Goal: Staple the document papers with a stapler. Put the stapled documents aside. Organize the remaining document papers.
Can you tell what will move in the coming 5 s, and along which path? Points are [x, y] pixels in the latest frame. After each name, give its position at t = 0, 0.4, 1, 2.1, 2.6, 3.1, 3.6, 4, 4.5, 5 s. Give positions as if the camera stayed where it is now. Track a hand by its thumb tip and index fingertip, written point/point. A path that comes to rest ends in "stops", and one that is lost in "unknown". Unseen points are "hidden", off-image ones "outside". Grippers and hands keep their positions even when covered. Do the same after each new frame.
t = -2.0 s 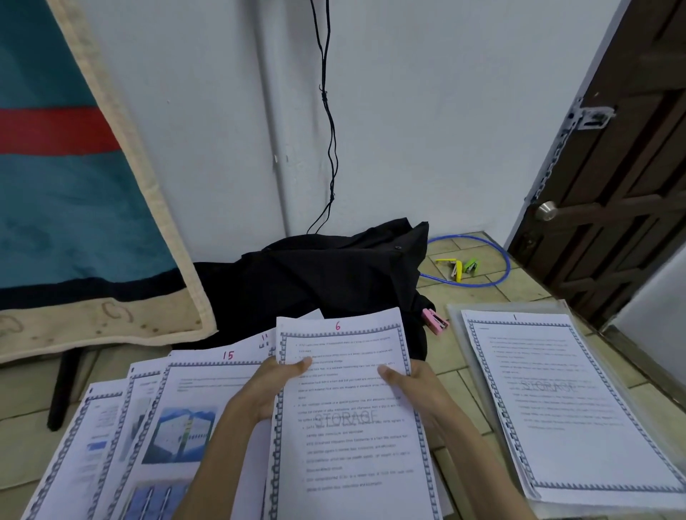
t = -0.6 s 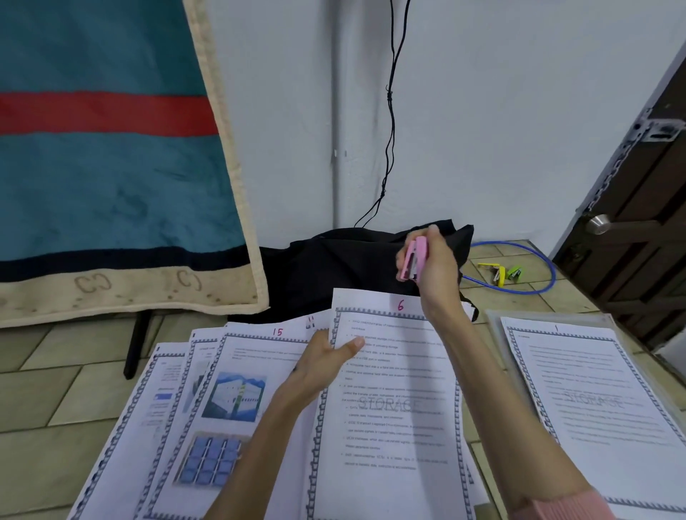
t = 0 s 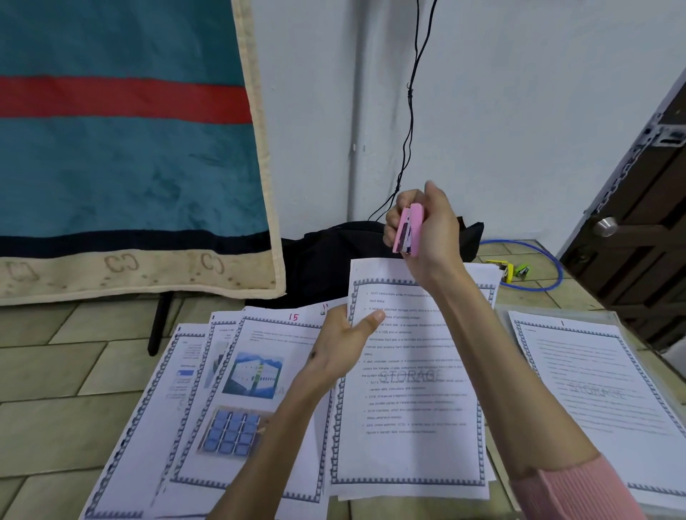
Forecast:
pink stapler: [409, 229] [388, 241] [381, 253] [470, 327] [475, 330] [481, 333] stops
paper packet numbered 6: [413, 377] [412, 378] [413, 380] [389, 371] [510, 324] [621, 395] [630, 397] [575, 379] stops
illustrated sheet numbered 14: [482, 450] [482, 450] [482, 450] [482, 450] [482, 450] [482, 450] [482, 450] [482, 450] [418, 394] [408, 388]
left hand: [383, 304]/[391, 303] [391, 310]/[394, 316] [397, 311]/[391, 331] [358, 309]/[363, 304] [457, 271]/[459, 274] [553, 373]/[541, 328] [574, 382]/[550, 358] [356, 342]/[343, 315] [309, 363]/[291, 340] [262, 359]/[225, 345]
right hand: [423, 182]/[398, 212] [413, 200]/[374, 240] [400, 198]/[377, 259] [470, 328]/[475, 329] [575, 320]/[569, 313] outside/[673, 374] [584, 380]/[593, 364] [433, 336]/[433, 321] [375, 387]/[373, 359] [320, 376]/[313, 356]

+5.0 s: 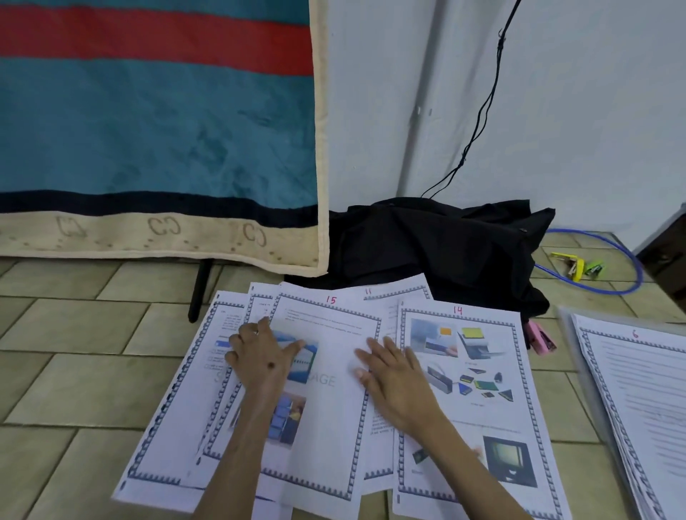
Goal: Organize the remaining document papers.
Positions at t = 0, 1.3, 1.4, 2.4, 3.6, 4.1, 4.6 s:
text sheet numbered 11: [384, 338] [397, 283] [402, 269] [458, 400] [416, 396] [387, 395] [384, 389]
blue-table sheet numbered 12: [191, 386] [191, 386] [191, 386] [191, 386] [192, 391] [175, 342] [140, 243]
left hand: [301, 339]/[263, 319] [328, 343]/[295, 315] [329, 345]/[296, 314] [299, 335]/[263, 318] [226, 343]/[209, 344] [144, 306]/[141, 309] [42, 154]/[45, 133]
right hand: [365, 370]/[354, 343] [449, 225]/[453, 220] [461, 208]/[466, 204] [514, 326]/[508, 318] [458, 343]/[455, 338] [430, 348]/[426, 352] [422, 353]/[423, 345]

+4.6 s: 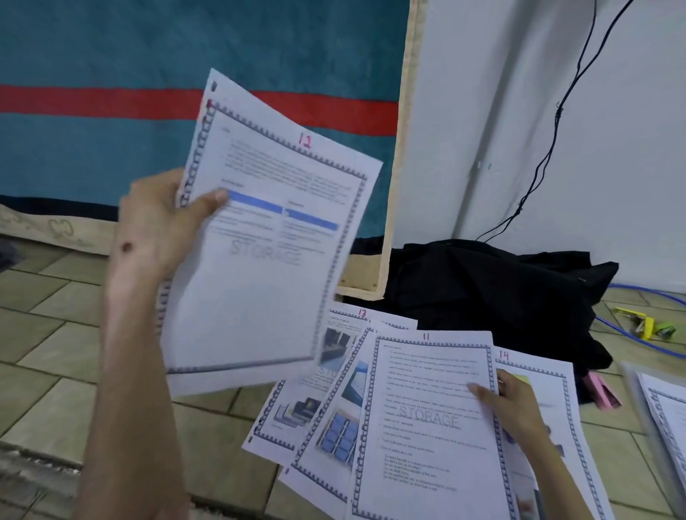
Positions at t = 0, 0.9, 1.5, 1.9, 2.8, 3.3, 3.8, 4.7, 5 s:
text sheet numbered 11: [430, 419] [545, 306] [363, 391] [356, 371] [388, 387] [347, 346] [322, 324] [519, 423] [512, 434]
blue-table sheet numbered 12: [266, 250] [356, 396] [331, 317] hidden hidden hidden hidden hidden hidden
illustrated sheet numbered 13: [311, 391] [311, 391] [311, 391] [311, 391] [269, 333] [228, 292] [224, 303] hidden hidden
illustrated sheet numbered 14: [541, 440] [541, 440] [541, 440] [541, 440] [541, 440] [541, 440] [541, 440] [455, 363] [446, 362]
illustrated sheet numbered 15: [343, 418] [343, 418] [343, 418] [343, 418] [343, 418] [343, 418] [343, 418] [385, 419] [379, 415]
left hand: [223, 185]/[223, 172] [331, 355]/[327, 352] [343, 354]/[341, 351] [318, 340]/[329, 336] [235, 278]/[237, 274] [184, 231]/[193, 219] [222, 251]/[234, 251] [411, 365]/[411, 365] [404, 373]/[405, 359]
right hand: [472, 387]/[473, 379] [632, 278]/[634, 281] [423, 359]/[421, 362] [393, 370]/[397, 361] [418, 384]/[420, 375] [383, 357]/[375, 348] [361, 335]/[350, 329] [564, 427]/[565, 425] [544, 448]/[563, 426]

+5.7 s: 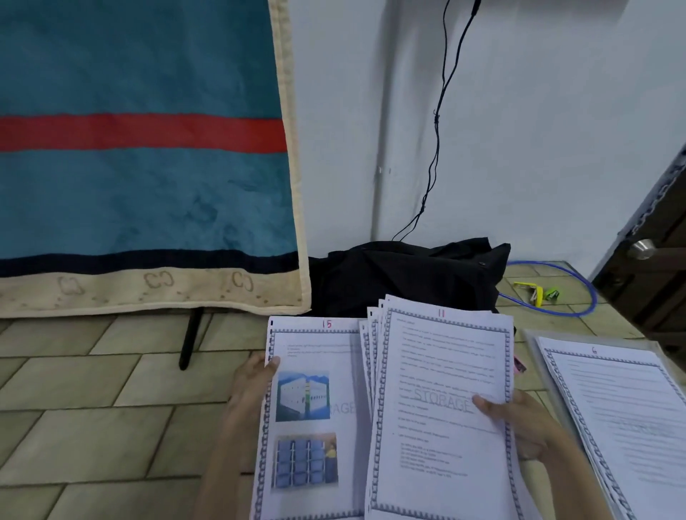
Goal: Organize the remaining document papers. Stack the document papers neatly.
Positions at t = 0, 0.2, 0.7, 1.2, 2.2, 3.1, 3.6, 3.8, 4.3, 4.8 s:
text sheet numbered 11: [444, 402] [451, 399] [361, 392] [349, 352] [339, 352] [341, 367] [352, 343] [350, 345] [356, 371] [409, 432]
illustrated sheet numbered 15: [319, 413] [318, 408] [292, 342] hidden hidden hidden hidden hidden hidden hidden
left hand: [278, 358]/[281, 361] [276, 358]/[281, 357] [334, 374]/[319, 353] [313, 336]/[298, 318] [312, 362]/[301, 351] [284, 257]/[296, 260] [301, 264]/[301, 258] [291, 250]/[308, 247] [292, 253]/[307, 254] [341, 302]/[350, 309]
right hand: [469, 409]/[464, 398] [481, 403]/[469, 393] [392, 386]/[413, 342] [392, 361]/[390, 335] [363, 378]/[367, 353] [375, 347]/[375, 330] [380, 341]/[382, 323] [381, 336]/[383, 317] [385, 343]/[384, 324] [443, 412]/[430, 398]

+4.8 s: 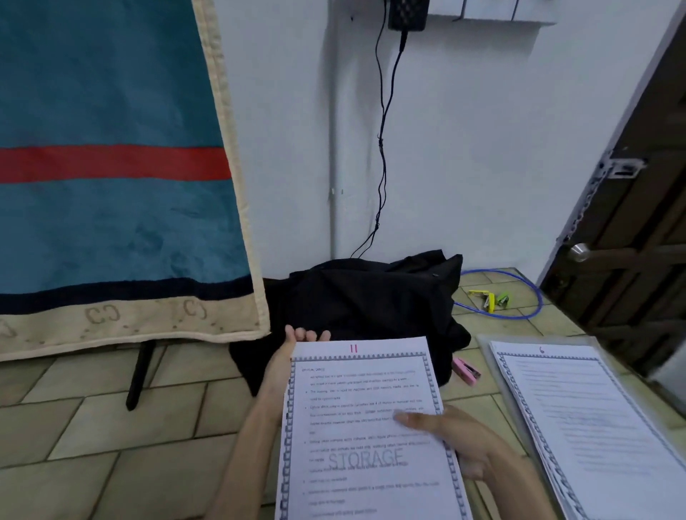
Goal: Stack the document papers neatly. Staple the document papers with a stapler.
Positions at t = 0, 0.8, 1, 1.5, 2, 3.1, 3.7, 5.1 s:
pink stapler: [465, 370] [462, 368] [462, 368] [461, 367] [457, 280] [376, 304] [368, 302] [422, 307]
text sheet numbered 11: [367, 450] [397, 418] [396, 413] [385, 419] [390, 422] [402, 436] [402, 440] [422, 452]
left hand: [298, 323]/[305, 330] [362, 354]/[371, 357] [367, 353]/[370, 354] [367, 355]/[372, 354] [373, 351]/[375, 349] [389, 356]/[394, 353] [390, 359]/[394, 356] [418, 369]/[423, 369]
right hand: [396, 426]/[386, 413] [421, 377]/[419, 369] [421, 372]/[420, 365] [458, 374]/[462, 376] [474, 271]/[451, 268] [378, 261]/[370, 297] [384, 255]/[365, 310] [456, 265]/[421, 294]

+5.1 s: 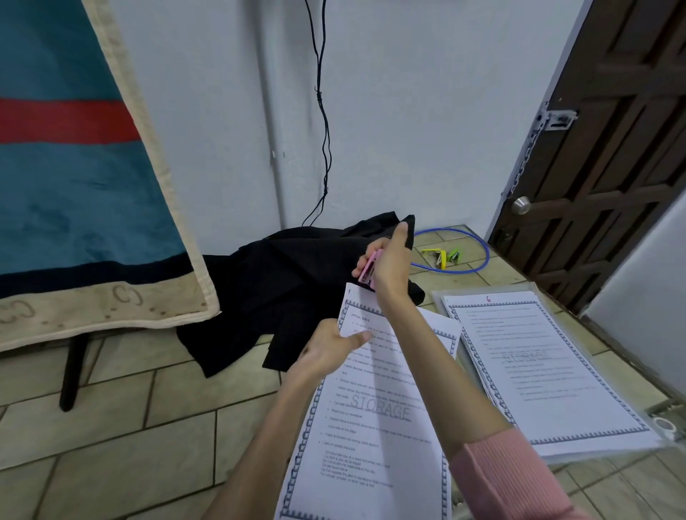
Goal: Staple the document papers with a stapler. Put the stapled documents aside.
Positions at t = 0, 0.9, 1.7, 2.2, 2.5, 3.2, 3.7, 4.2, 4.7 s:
pink stapler: [371, 268] [420, 316] [421, 323] stops
paper packet numbered 6: [527, 360] [527, 360] [506, 313] [496, 292] [496, 294] [471, 212] hidden hidden hidden
text sheet numbered 11: [377, 407] [327, 377] [524, 352] [512, 367] [510, 369] [458, 316] [311, 329] [297, 332] [284, 365]
left hand: [370, 330]/[376, 329] [310, 310]/[315, 310] [491, 322]/[461, 316] [470, 342]/[467, 340] [464, 344]/[465, 342] [420, 289]/[421, 269] [280, 336]/[265, 320] [282, 347]/[258, 333] [266, 379]/[257, 372]
right hand: [401, 223]/[368, 255] [416, 310]/[422, 317] [591, 329]/[576, 309] [543, 351]/[564, 349] [528, 342]/[552, 353] [486, 324]/[478, 308] [340, 354]/[345, 327] [326, 355]/[332, 332] [331, 342]/[338, 321]

